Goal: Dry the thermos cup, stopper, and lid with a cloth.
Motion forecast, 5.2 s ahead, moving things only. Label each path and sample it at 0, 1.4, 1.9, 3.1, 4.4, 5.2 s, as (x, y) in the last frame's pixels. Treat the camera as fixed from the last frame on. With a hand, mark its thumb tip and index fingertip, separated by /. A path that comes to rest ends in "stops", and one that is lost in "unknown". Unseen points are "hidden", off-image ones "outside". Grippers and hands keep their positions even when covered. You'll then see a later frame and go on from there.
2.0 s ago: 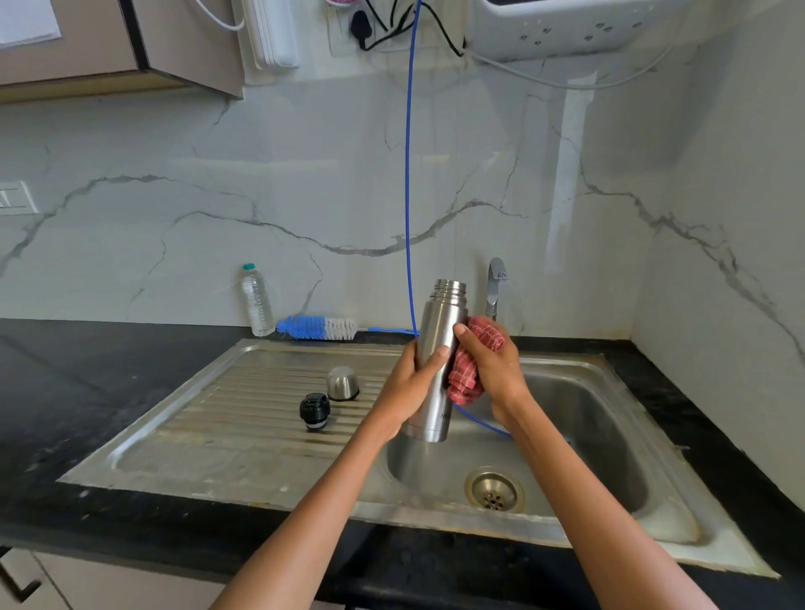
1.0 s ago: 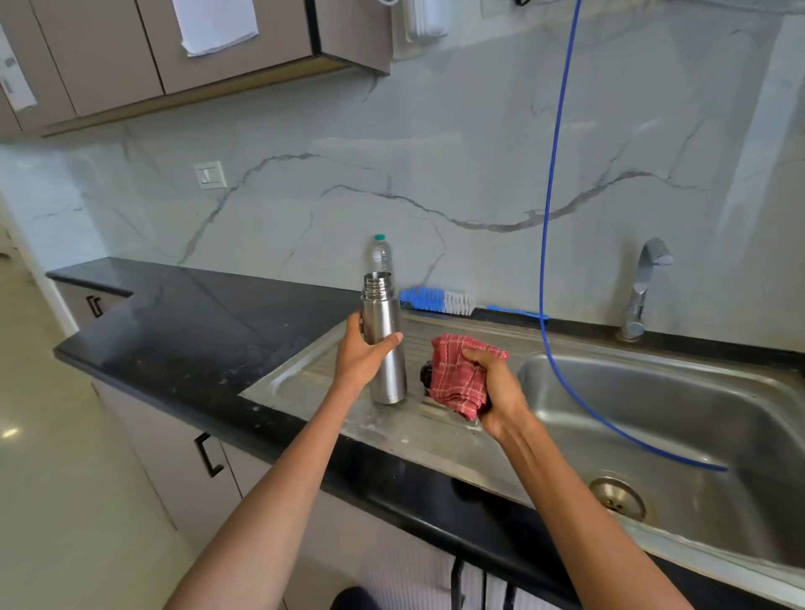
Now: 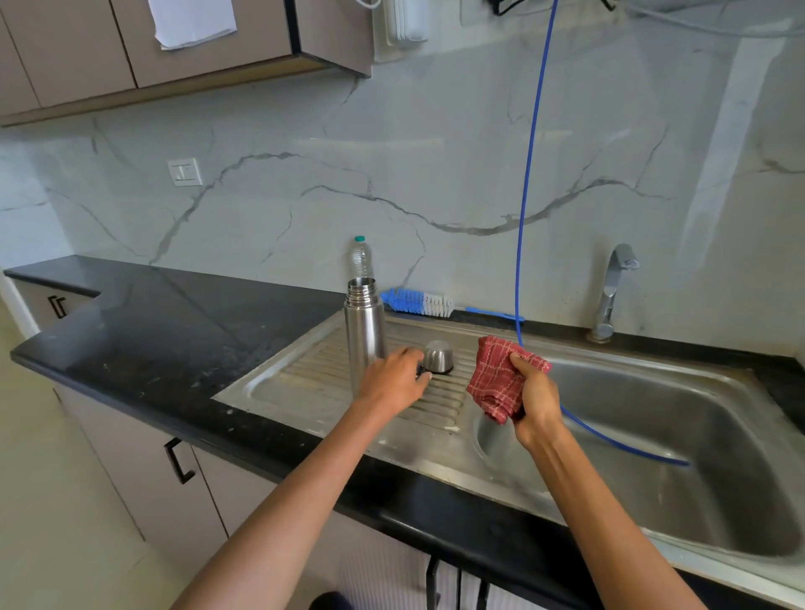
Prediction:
black thermos stopper: hidden (554, 360) (570, 358) (551, 350) (541, 366) (527, 346)
red checked cloth: (499, 376) (582, 356) (599, 372) (580, 385) (569, 373) (557, 383)
left hand: (429, 369)/(419, 354) (587, 385)/(562, 331) (577, 371)/(556, 324) (555, 365)/(539, 337) (552, 387)/(541, 333) (525, 347)/(521, 333)
right hand: (508, 360)/(505, 360) (590, 366)/(573, 336) (605, 349)/(589, 334) (594, 368)/(574, 365) (570, 362)/(556, 340) (569, 362)/(561, 349)

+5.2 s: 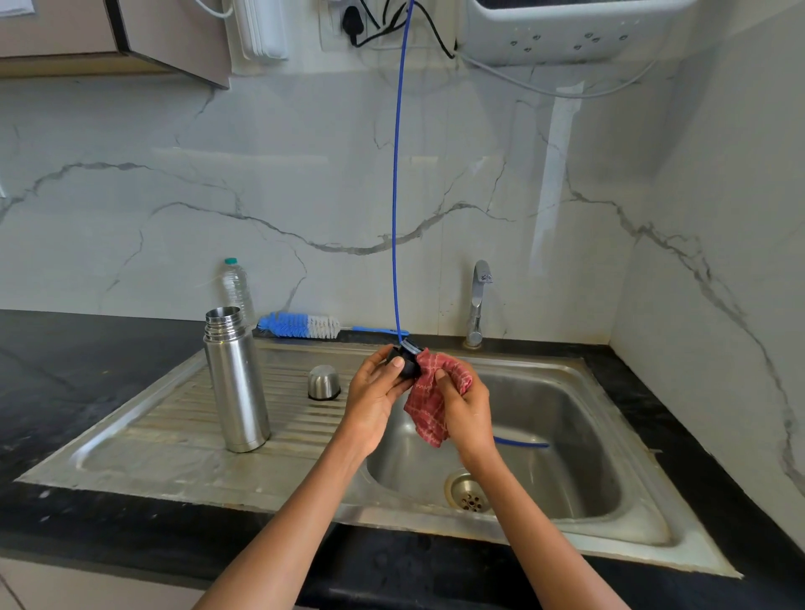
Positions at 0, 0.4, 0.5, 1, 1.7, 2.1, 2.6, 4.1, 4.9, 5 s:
black thermos stopper: (405, 361) (416, 364) (418, 371) (400, 360) (404, 369) (398, 369) (404, 366) (415, 371) (417, 376) (406, 369)
red checked cloth: (434, 394) (442, 383) (448, 384) (434, 397) (428, 374) (424, 378) (429, 384) (441, 393) (438, 374) (433, 380)
left hand: (404, 363)/(400, 349) (408, 370)/(411, 352) (410, 373)/(413, 355) (403, 363)/(400, 345) (421, 378)/(416, 357) (417, 377)/(410, 362) (419, 374)/(412, 358) (417, 374)/(410, 363) (424, 385)/(411, 356) (422, 382)/(409, 356)
right hand: (443, 371)/(435, 360) (448, 362)/(440, 354) (449, 363)/(441, 354) (440, 375)/(432, 367) (432, 390)/(422, 355) (432, 393)/(416, 359) (432, 380)/(424, 346) (446, 375)/(433, 352) (440, 379)/(421, 356) (433, 387)/(420, 359)

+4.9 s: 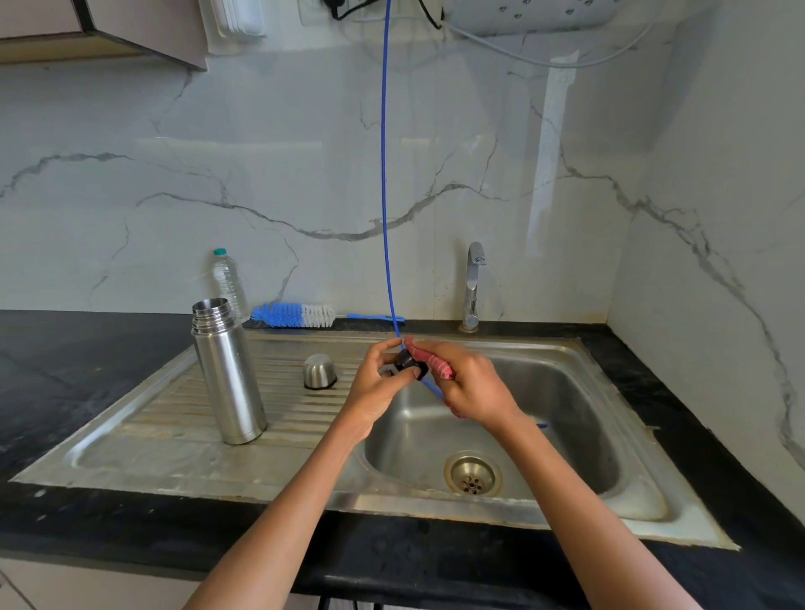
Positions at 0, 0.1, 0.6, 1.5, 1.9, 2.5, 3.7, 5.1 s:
black thermos stopper: (410, 363) (398, 357) (415, 363) (395, 363) (415, 368) (408, 369) (407, 376) (168, 418)
red checked cloth: (430, 361) (426, 367) (438, 376) (437, 399) (439, 387) (432, 383) (436, 391) (291, 432)
left hand: (418, 372)/(403, 344) (415, 369)/(401, 344) (417, 371)/(407, 350) (397, 358)/(390, 338) (415, 367)/(407, 356) (418, 374)/(409, 354) (395, 360)/(405, 376) (178, 429)/(162, 417)
right hand: (433, 366)/(413, 343) (426, 375)/(412, 347) (436, 357)/(420, 335) (447, 375)/(434, 366) (449, 370)/(437, 351) (438, 368)/(428, 348) (438, 371)/(432, 359) (294, 408)/(288, 393)

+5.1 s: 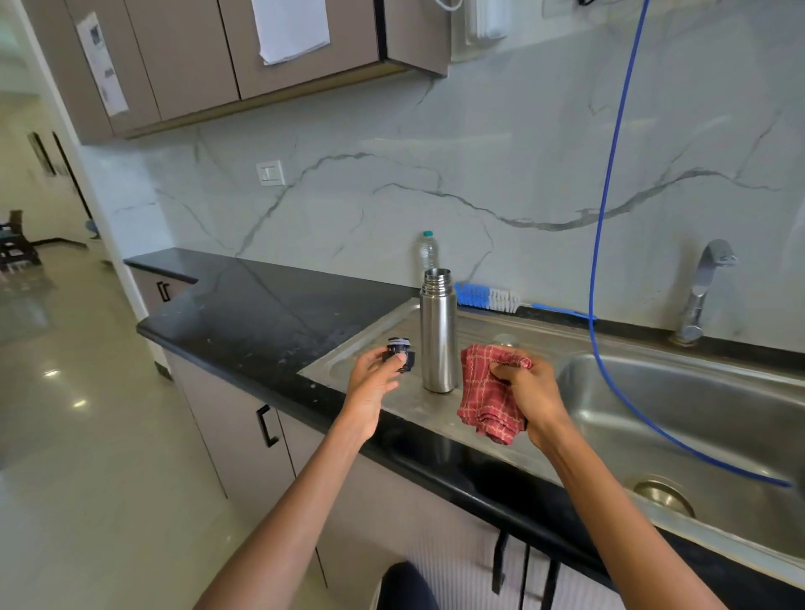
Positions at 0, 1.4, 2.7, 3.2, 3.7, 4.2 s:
black thermos stopper: (399, 355) hidden (406, 379) stops
steel thermos cup lid: (504, 341) (504, 341) (591, 348) (648, 357) (648, 350) (647, 333)
red checked cloth: (492, 391) (549, 374) (673, 381) (689, 365) (686, 375) (675, 354)
left hand: (407, 364)/(394, 354) (452, 347)/(457, 356) (606, 367)/(591, 331) (660, 352)/(641, 345) (664, 350)/(634, 331) (653, 330)/(641, 324)
right hand: (497, 371)/(493, 358) (560, 357)/(561, 355) (689, 372)/(684, 351) (695, 376)/(686, 334) (700, 361)/(688, 325) (677, 375)/(675, 329)

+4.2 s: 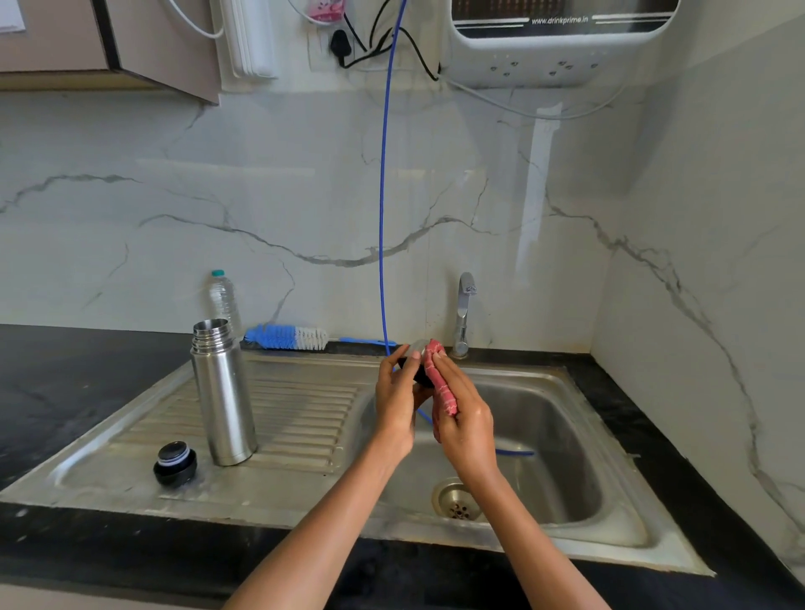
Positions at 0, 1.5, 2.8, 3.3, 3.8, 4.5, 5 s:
steel thermos cup lid: (420, 361) (410, 368) (389, 373) (406, 362) (417, 378) (387, 404) (371, 379)
red checked cloth: (440, 377) (426, 407) (405, 377) (418, 408) (421, 418) (406, 397) (412, 448)
left hand: (424, 358)/(417, 352) (403, 362)/(391, 359) (396, 378)/(387, 363) (407, 377)/(389, 354) (411, 391)/(400, 367) (385, 380)/(377, 376) (366, 373)/(363, 381)
right hand: (444, 394)/(437, 356) (433, 382)/(418, 380) (397, 379)/(397, 348) (440, 374)/(417, 376) (448, 365)/(416, 376) (394, 393)/(388, 376) (415, 402)/(413, 409)

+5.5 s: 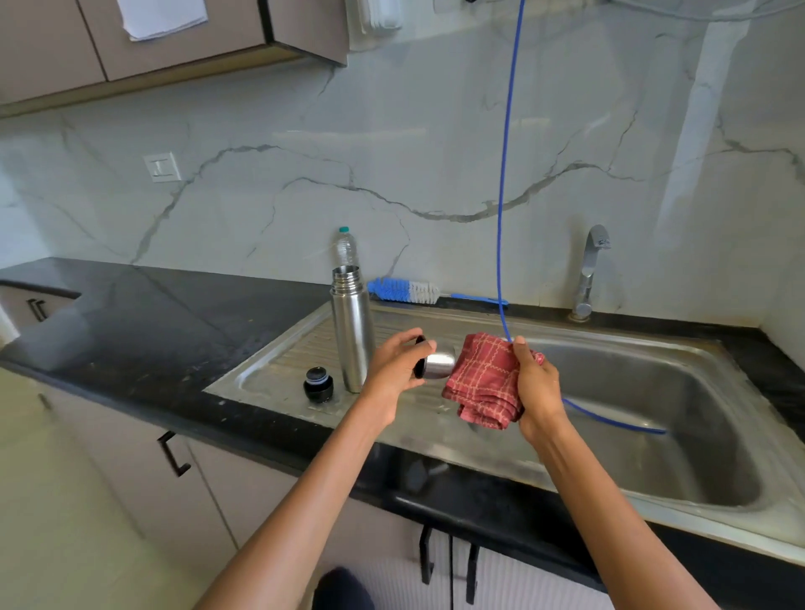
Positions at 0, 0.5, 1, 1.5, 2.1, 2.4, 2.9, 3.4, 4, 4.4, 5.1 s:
stainless steel thermos body: (353, 331) (353, 331) (353, 331) (353, 331) (353, 331) (352, 332) (366, 308) (350, 301) (358, 322) stops
steel thermos cup lid: (435, 360) (376, 355) (387, 377) (397, 399) stops
red checked cloth: (487, 379) (453, 385) (468, 389) (467, 391) (461, 359) (443, 349) (379, 282) (383, 327) (439, 332) (448, 348) (587, 361)
left hand: (437, 344)/(426, 331) (373, 352)/(374, 358) (398, 373)/(386, 368) (404, 405)/(399, 365) (357, 320)/(352, 317) (367, 306)/(336, 284) (378, 269)/(351, 273) (348, 264)/(323, 273) (375, 298)/(352, 280) (373, 303)/(344, 288) (558, 329)/(565, 362)
right hand: (515, 342)/(502, 355) (482, 348)/(468, 359) (496, 349)/(481, 361) (492, 348)/(479, 362) (463, 350)/(467, 345) (448, 329)/(449, 329) (364, 291)/(376, 258) (401, 360)/(371, 330) (449, 329)/(450, 322) (457, 339)/(457, 332) (605, 332)/(608, 330)

